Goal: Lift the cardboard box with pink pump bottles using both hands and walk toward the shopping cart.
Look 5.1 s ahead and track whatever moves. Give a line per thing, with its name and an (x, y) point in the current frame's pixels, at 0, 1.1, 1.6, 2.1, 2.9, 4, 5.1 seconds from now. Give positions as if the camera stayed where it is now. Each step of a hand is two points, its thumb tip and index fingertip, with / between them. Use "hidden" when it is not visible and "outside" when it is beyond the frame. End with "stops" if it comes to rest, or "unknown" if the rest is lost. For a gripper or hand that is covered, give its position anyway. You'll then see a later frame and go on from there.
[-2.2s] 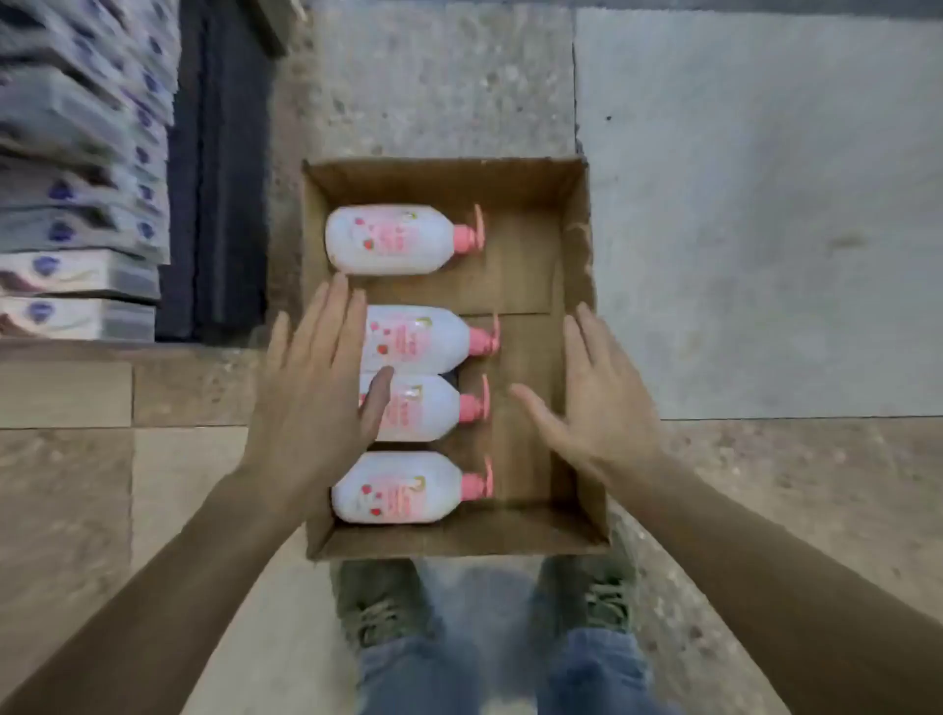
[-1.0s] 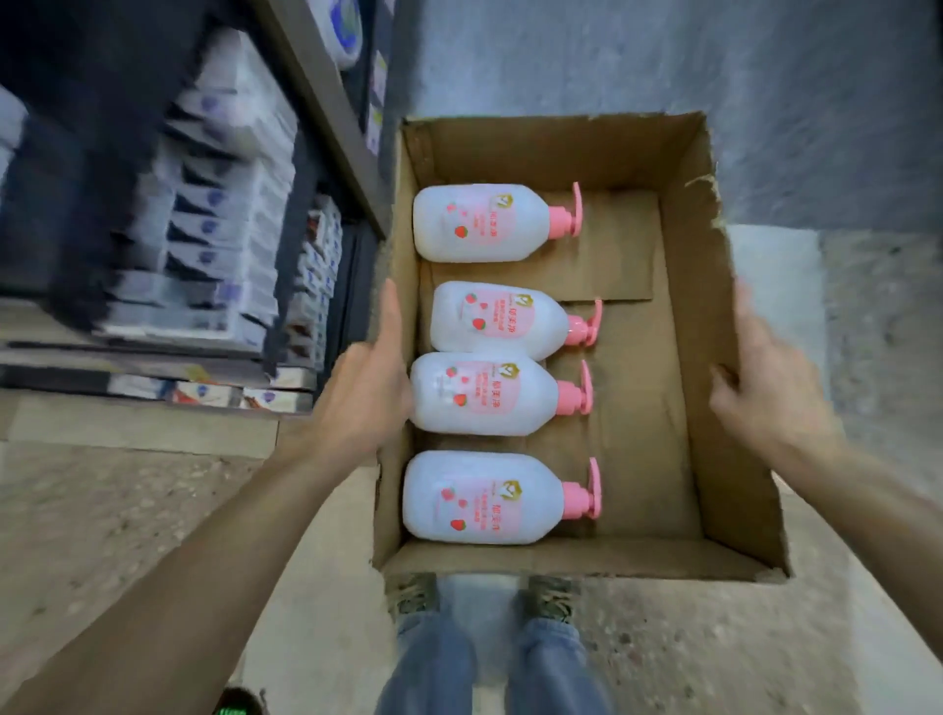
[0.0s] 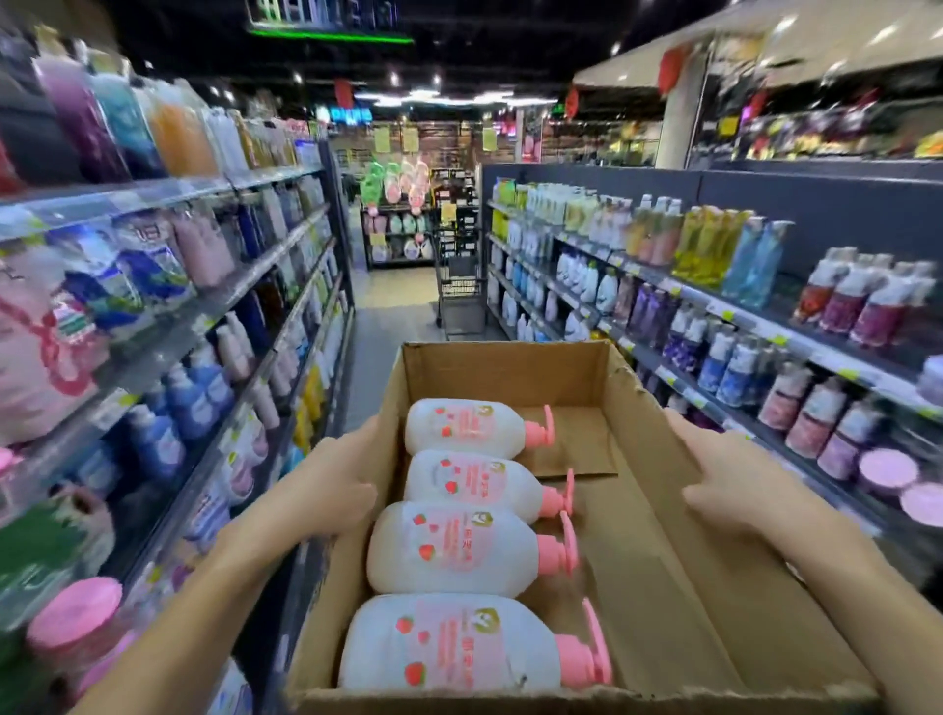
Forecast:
open cardboard box: (553, 538) (522, 281) (496, 251) (484, 234) (469, 223) (457, 241) (460, 284)
white bottle with pink pump: (471, 429) (493, 265) (478, 235) (469, 226) (457, 218) (451, 239) (453, 280)
white bottle with pink pump: (480, 486) (499, 277) (482, 244) (473, 232) (460, 224) (452, 245) (454, 289)
white bottle with pink pump: (463, 550) (498, 279) (480, 245) (472, 231) (460, 222) (450, 240) (452, 283)
white bottle with pink pump: (463, 649) (503, 283) (483, 248) (475, 234) (461, 223) (449, 242) (451, 286)
left hand: (366, 476)/(397, 396) (467, 268)/(466, 253) unknown
right hand: (690, 487)/(650, 406) (566, 266)/(552, 246) (534, 234)/(526, 223) (512, 221)/(506, 210) (491, 214)/(485, 206) (474, 238)/(474, 231) (475, 284)/(477, 277)

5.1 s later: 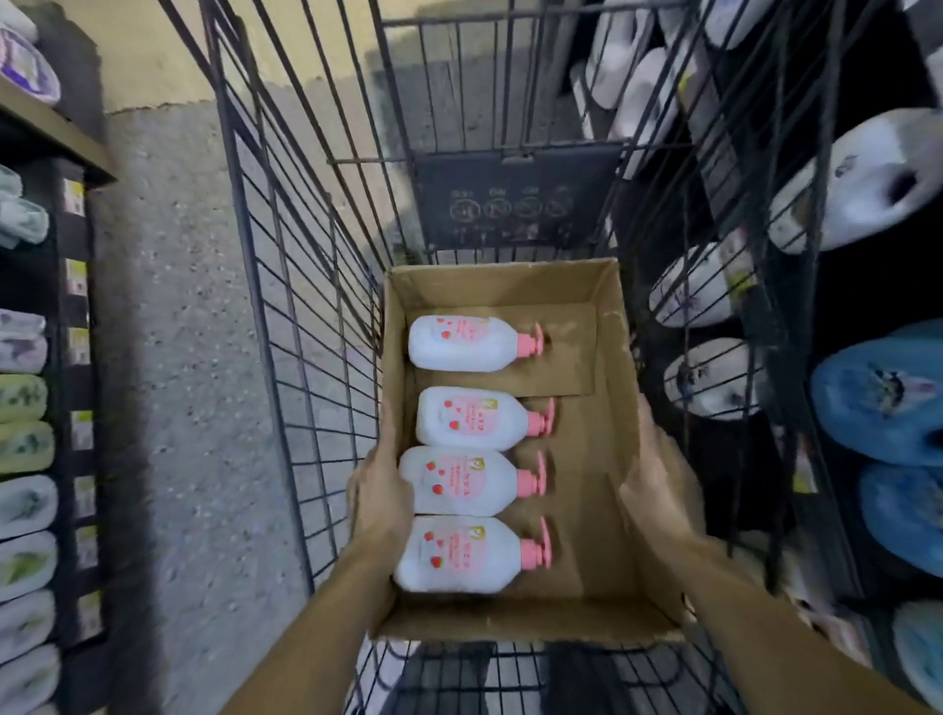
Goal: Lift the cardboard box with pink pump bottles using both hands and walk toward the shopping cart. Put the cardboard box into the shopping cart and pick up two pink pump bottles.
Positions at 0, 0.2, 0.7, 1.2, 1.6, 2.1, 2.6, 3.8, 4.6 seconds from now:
open cardboard box: (519, 450) (511, 461) (509, 460) (511, 474) (511, 474) (511, 474) (511, 474) (511, 474) hidden
white bottle with pink pump: (470, 342) (469, 352) (472, 359) (480, 373) (480, 373) (480, 373) (470, 371) (617, 484) hidden
white bottle with pink pump: (479, 419) (474, 428) (474, 426) (472, 424) (472, 424) (472, 424) (470, 422) (641, 560) hidden
left hand: (389, 475)/(386, 395) (397, 493)/(388, 419) (414, 491)/(389, 417) (460, 487)/(440, 458) (499, 453)/(478, 441) (507, 371)/(505, 357) (462, 395)/(506, 341) (608, 530)/(690, 458) unknown
right hand: (624, 466)/(647, 387) (593, 476)/(619, 416) (593, 488)/(635, 420) (582, 505)/(632, 450) (563, 541)/(574, 534) (487, 421)/(500, 446) (471, 404)/(524, 434) (623, 549)/(763, 580) unknown

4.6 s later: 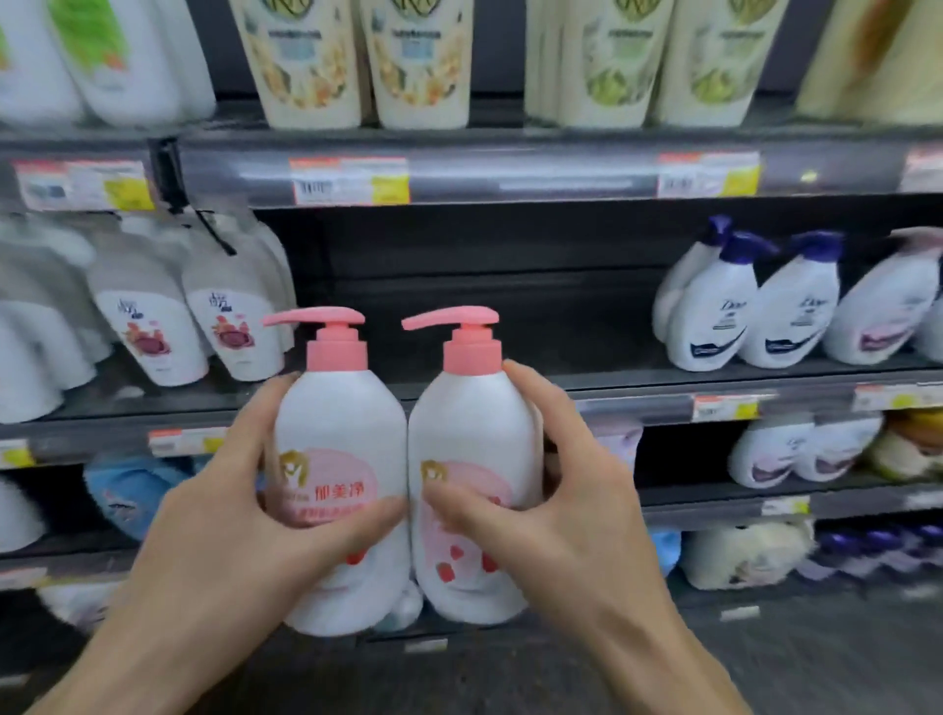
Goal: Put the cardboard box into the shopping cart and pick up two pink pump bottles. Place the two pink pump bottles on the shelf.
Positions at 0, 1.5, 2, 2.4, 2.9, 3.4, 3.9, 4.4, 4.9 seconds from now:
white bottle with pink pump: (340, 486) (329, 359) (336, 330) (344, 280) (365, 290) (367, 289) (365, 287) (372, 276) (372, 276)
white bottle with pink pump: (474, 484) (435, 282) stops
left hand: (418, 530)/(343, 368) (363, 367)/(312, 288) (372, 343)/(316, 266) (375, 286)/(317, 234) (391, 302)/(337, 251) (386, 315)/(335, 257) (385, 323)/(337, 265) (234, 487)/(196, 434) outside
right hand: (433, 503)/(486, 371) (422, 293)/(439, 243) (424, 299)/(457, 236) (408, 313)/(448, 276) (419, 387)/(475, 388) (414, 400)/(476, 387) (411, 400)/(471, 381) (258, 523)/(338, 432) outside

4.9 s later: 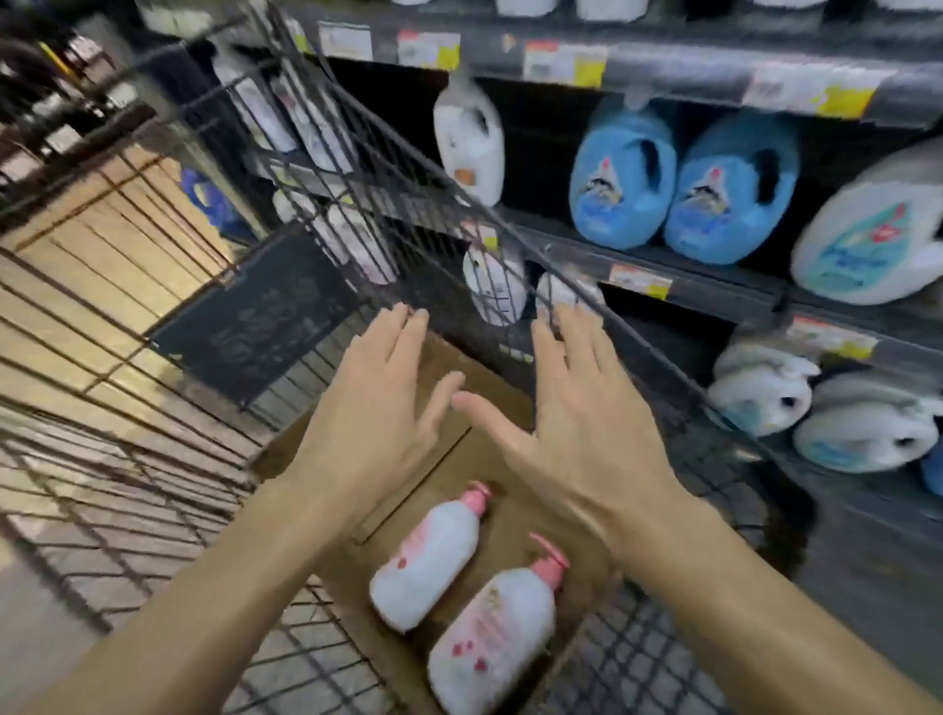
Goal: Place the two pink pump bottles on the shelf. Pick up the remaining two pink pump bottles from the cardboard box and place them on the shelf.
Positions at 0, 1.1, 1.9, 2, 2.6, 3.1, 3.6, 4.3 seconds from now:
white bottle with pink pump: (429, 560) (431, 560) (484, 470) (531, 458) hidden hidden outside outside
white bottle with pink pump: (497, 637) (476, 624) (548, 534) (622, 537) hidden hidden outside outside
left hand: (459, 371)/(421, 302) (444, 577)/(452, 496) (509, 512)/(512, 401) (558, 499)/(560, 365) unknown
right hand: (460, 396)/(539, 321) (479, 597)/(551, 593) (534, 503)/(619, 463) (583, 494)/(684, 446) unknown

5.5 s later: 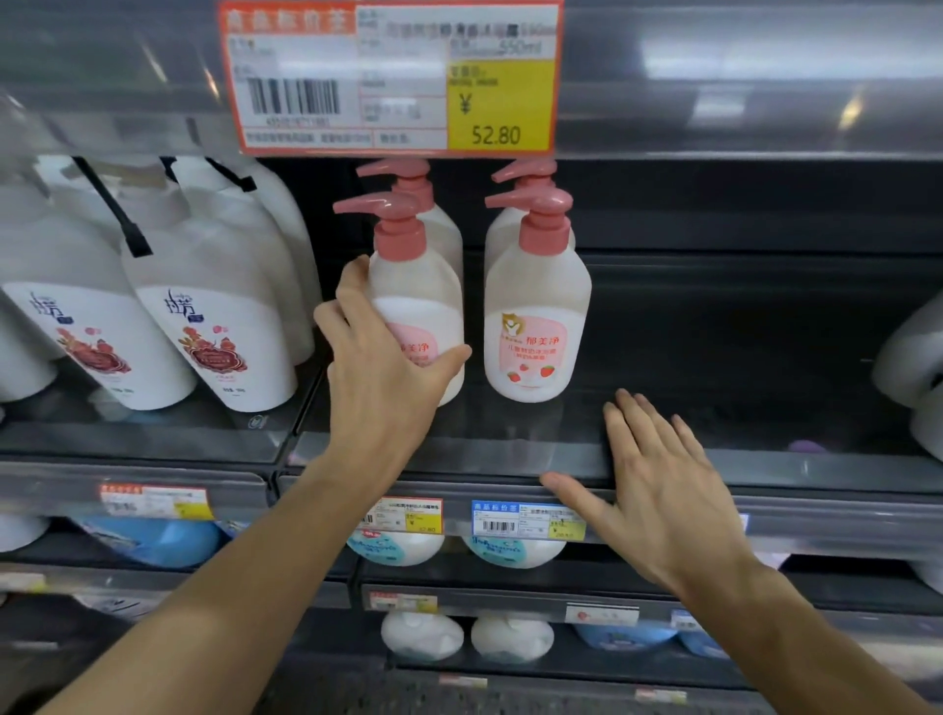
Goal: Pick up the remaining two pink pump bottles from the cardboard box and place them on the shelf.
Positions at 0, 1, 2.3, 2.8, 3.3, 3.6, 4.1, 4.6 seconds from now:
left hand: (472, 355)/(367, 258) (458, 373)/(369, 248) (443, 321)/(390, 233) (458, 329)/(396, 245) (460, 350)/(401, 266) (462, 346)/(398, 252) (460, 374)/(350, 235) (524, 400)/(505, 312)
right hand: (549, 467)/(605, 402) (549, 469)/(612, 415) (516, 308)/(565, 245) (509, 306)/(565, 247) (513, 316)/(570, 261) (514, 318)/(572, 258) (548, 295)/(612, 240) (576, 248)/(591, 200)

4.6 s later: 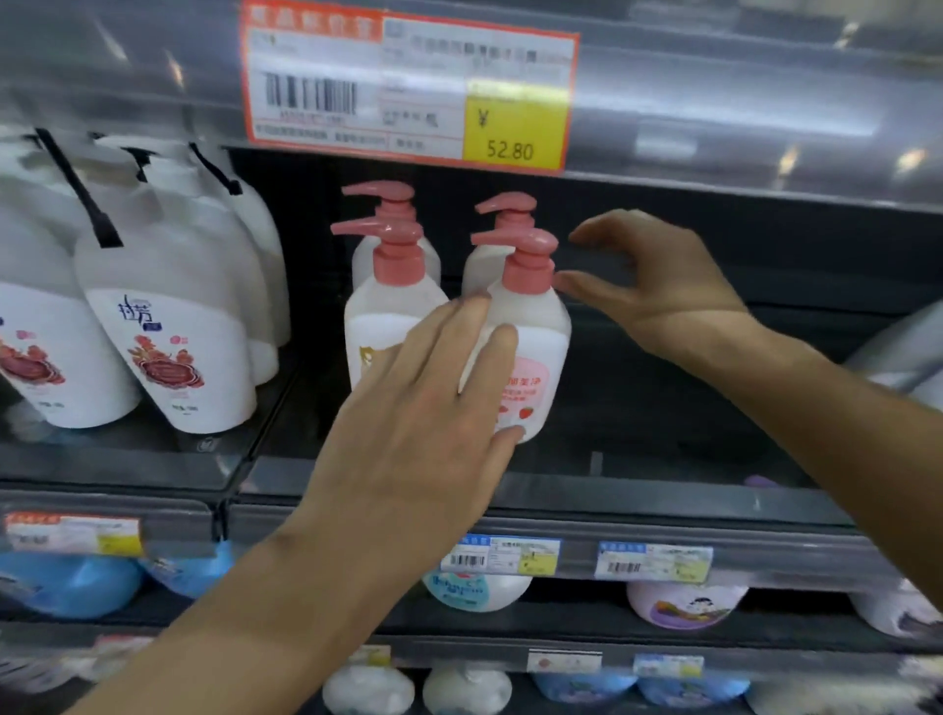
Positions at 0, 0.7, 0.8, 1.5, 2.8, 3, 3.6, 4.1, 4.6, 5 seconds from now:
white bottle with pink pump: (494, 268) (524, 261) (523, 264) (530, 273) (492, 270) stops
white bottle with pink pump: (517, 351) (526, 353) (527, 348) (522, 348) (505, 351) (505, 348) (501, 344) (484, 335) (476, 334) (501, 343)
left hand: (500, 423)/(484, 333) (554, 364)/(538, 237) (558, 370)/(550, 244) (540, 390)/(555, 287) (318, 324)/(288, 279) (315, 331)/(295, 261) (349, 275)/(338, 222) (398, 277)/(399, 219) (394, 285)/(398, 228) (392, 285)/(390, 226)
right hand: (551, 278)/(566, 235) (525, 268)/(533, 237) (521, 282)/(528, 249) (525, 295)/(526, 240) (521, 324)/(535, 270) (495, 346)/(536, 278) (480, 345)/(523, 266) (466, 328)/(509, 258) (470, 327)/(504, 259) (488, 342)/(529, 265)

